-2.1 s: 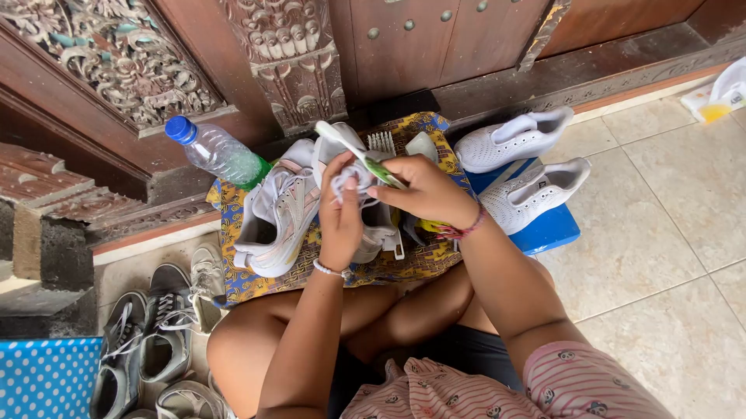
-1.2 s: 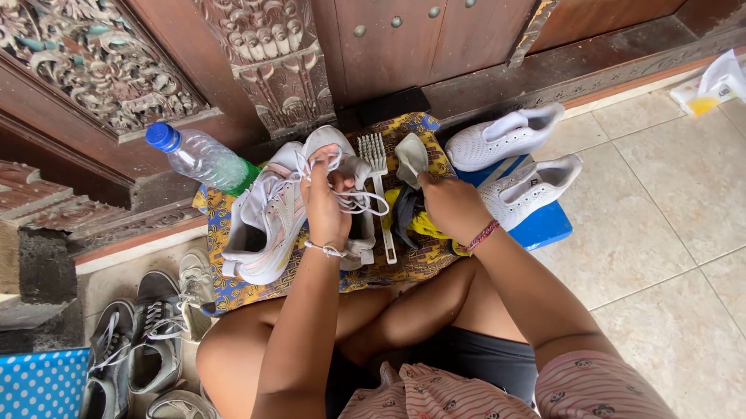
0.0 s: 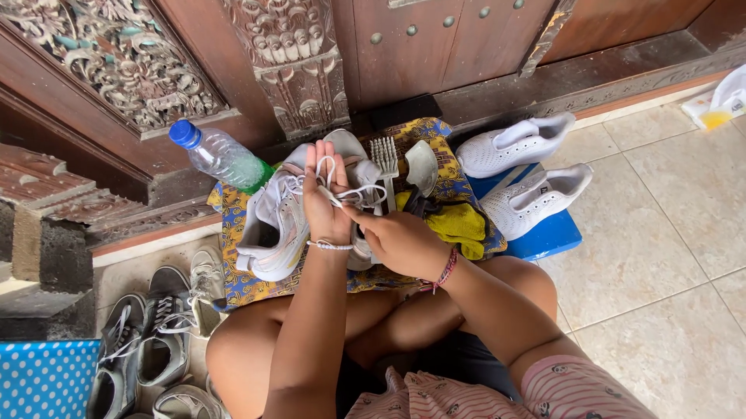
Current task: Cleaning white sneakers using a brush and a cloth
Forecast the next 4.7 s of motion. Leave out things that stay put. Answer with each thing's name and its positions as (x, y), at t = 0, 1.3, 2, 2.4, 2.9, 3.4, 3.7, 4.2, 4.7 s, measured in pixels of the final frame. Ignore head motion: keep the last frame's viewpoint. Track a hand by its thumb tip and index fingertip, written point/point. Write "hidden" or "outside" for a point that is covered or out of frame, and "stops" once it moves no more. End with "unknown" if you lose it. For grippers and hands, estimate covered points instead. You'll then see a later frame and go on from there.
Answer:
green and white toothbrush: (352, 212) (341, 214) (339, 192) (339, 211) (342, 208) (346, 212) (342, 195) (339, 192) (340, 206)
left hand: (311, 169)/(313, 147) (312, 181)/(315, 160) (311, 177)/(326, 154) (305, 178)/(321, 156) (307, 177)/(323, 152) (309, 174)/(329, 151) (318, 174)/(342, 153) (313, 165)/(338, 145) (303, 167)/(321, 146)
right hand: (369, 226)/(348, 211) (356, 226)/(342, 216) (357, 218)/(336, 196) (358, 226)/(337, 211) (363, 222)/(340, 205) (370, 228)/(346, 210) (357, 213)/(336, 192) (354, 218)/(335, 194) (362, 226)/(339, 203)

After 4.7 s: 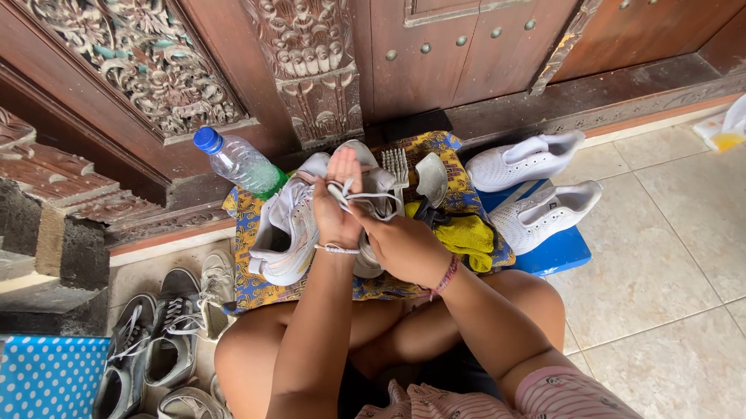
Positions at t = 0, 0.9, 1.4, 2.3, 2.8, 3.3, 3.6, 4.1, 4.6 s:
green and white toothbrush: (353, 211) (357, 217) (355, 207) (355, 232) (359, 205) (360, 214) (359, 238) (362, 207) (366, 213)
white shoelace: (360, 198) (346, 197) (345, 212) (339, 196) (359, 197) (353, 206) (347, 202) (351, 187) (358, 192)
left hand: (318, 173)/(337, 154) (322, 178)/(332, 157) (344, 195)/(323, 156) (308, 183)/(314, 167) (342, 180)/(356, 171) (343, 200)/(353, 184) (327, 188)/(334, 173) (336, 200)/(347, 187) (342, 187)/(351, 170)
right hand: (374, 231)/(353, 208) (378, 233)/(353, 213) (373, 225)/(347, 199) (380, 248)/(350, 225) (382, 230)/(361, 206) (382, 236)/(357, 206) (380, 254)/(359, 238) (379, 231)/(360, 208) (385, 234)/(361, 207)

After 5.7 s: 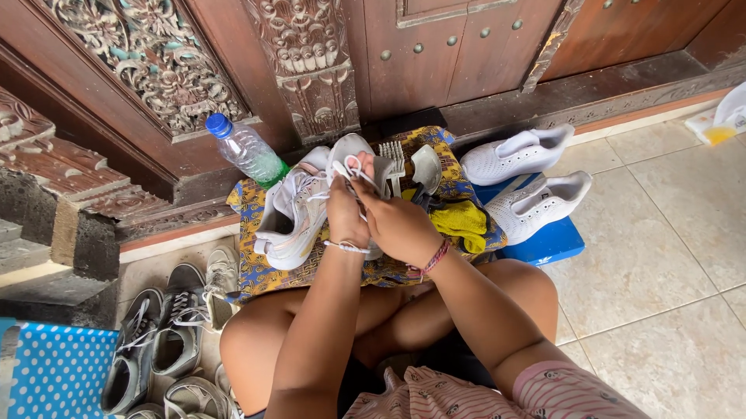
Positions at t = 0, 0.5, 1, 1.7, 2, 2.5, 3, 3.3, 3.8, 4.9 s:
green and white toothbrush: (357, 187) (353, 194) (356, 205) (351, 185) (359, 167) (354, 164) (353, 162) (354, 154) (355, 163) (436, 184)
left hand: (342, 169)/(356, 158) (329, 168)/(343, 152) (321, 168)/(333, 153) (333, 168)/(345, 156) (340, 173)/(351, 164) (331, 160)/(345, 165) (338, 163)/(345, 157) (375, 203)/(327, 137) (340, 161)/(349, 159) (327, 157)/(337, 151)
right hand: (369, 211)/(355, 190) (369, 210)/(352, 196) (369, 218)/(353, 205) (365, 209)/(347, 183) (371, 195)/(356, 163) (352, 189)/(355, 148) (361, 180)/(369, 190) (372, 173)/(376, 183) (369, 183)/(372, 192) (446, 205)/(444, 188)

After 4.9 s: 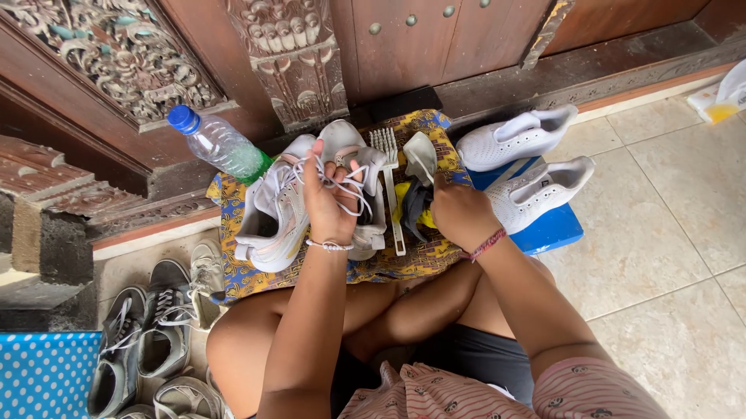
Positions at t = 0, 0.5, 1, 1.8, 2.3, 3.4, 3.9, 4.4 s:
green and white toothbrush: (431, 178) (377, 186) (353, 206) (345, 201) (343, 190) (340, 179) (344, 180) (339, 189)
left hand: (310, 153)/(322, 145) (313, 156)/(324, 151) (303, 158)/(310, 144) (302, 165)/(313, 141) (312, 163)/(328, 150) (318, 160)/(339, 138) (320, 154)/(344, 131) (305, 155)/(326, 134)
right hand: (442, 201)/(440, 182) (408, 206)/(385, 180) (381, 220)/(356, 202) (374, 217)/(350, 205) (367, 205)/(345, 197) (364, 204)/(340, 183) (363, 196)/(345, 178) (358, 210)/(337, 190)

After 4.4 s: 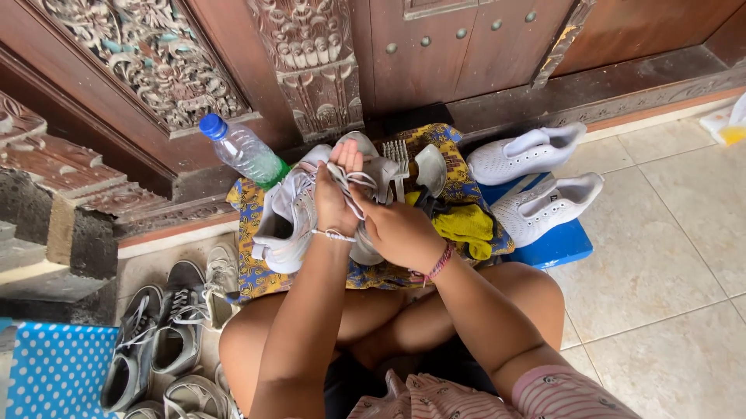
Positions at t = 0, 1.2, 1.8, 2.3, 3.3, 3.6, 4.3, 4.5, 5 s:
green and white toothbrush: (353, 193) (354, 201) (355, 200) (357, 196) (358, 196) (356, 182) (355, 191) (354, 194) (359, 179)
right hand: (370, 213)/(351, 194) (378, 219)/(354, 196) (380, 219)/(355, 194) (381, 216)/(358, 195) (379, 215)/(356, 195) (375, 207)/(357, 180) (373, 210)/(353, 189) (374, 214)/(352, 185) (376, 201)/(358, 177)

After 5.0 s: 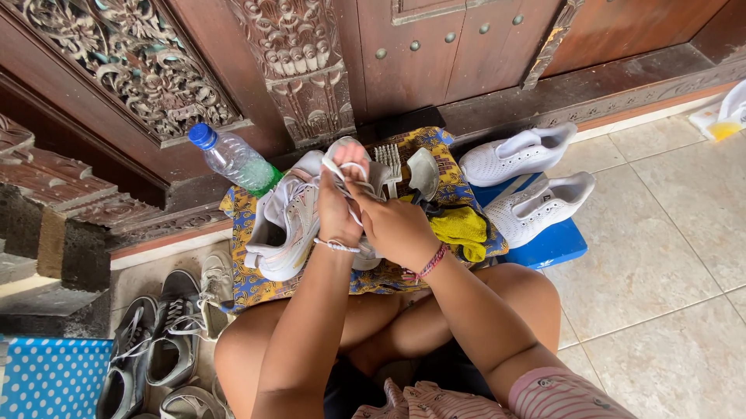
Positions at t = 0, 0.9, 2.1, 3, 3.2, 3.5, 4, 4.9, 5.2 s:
green and white toothbrush: (350, 186) (352, 189) (348, 206) (366, 189) (349, 182) (352, 157) (397, 160) (443, 198) (443, 189)
white shoelace: (353, 182) (365, 173) (346, 185) (329, 193) (327, 192) (328, 181) (341, 187) stops
left hand: (325, 169)/(345, 147) (335, 170)/(356, 152) (312, 171)/(323, 149) (292, 175)/(299, 175) (285, 169)/(289, 168) (329, 163)/(345, 163) (365, 174)/(365, 190) (327, 163)/(329, 160) (318, 168)/(321, 156)
right hand: (368, 208)/(349, 184) (369, 206)/(353, 185) (373, 226)/(347, 199) (370, 218)/(363, 183) (354, 208)/(345, 197) (360, 184)/(352, 189) (406, 184)/(399, 154) (456, 223)/(450, 208) (459, 199)/(445, 184)

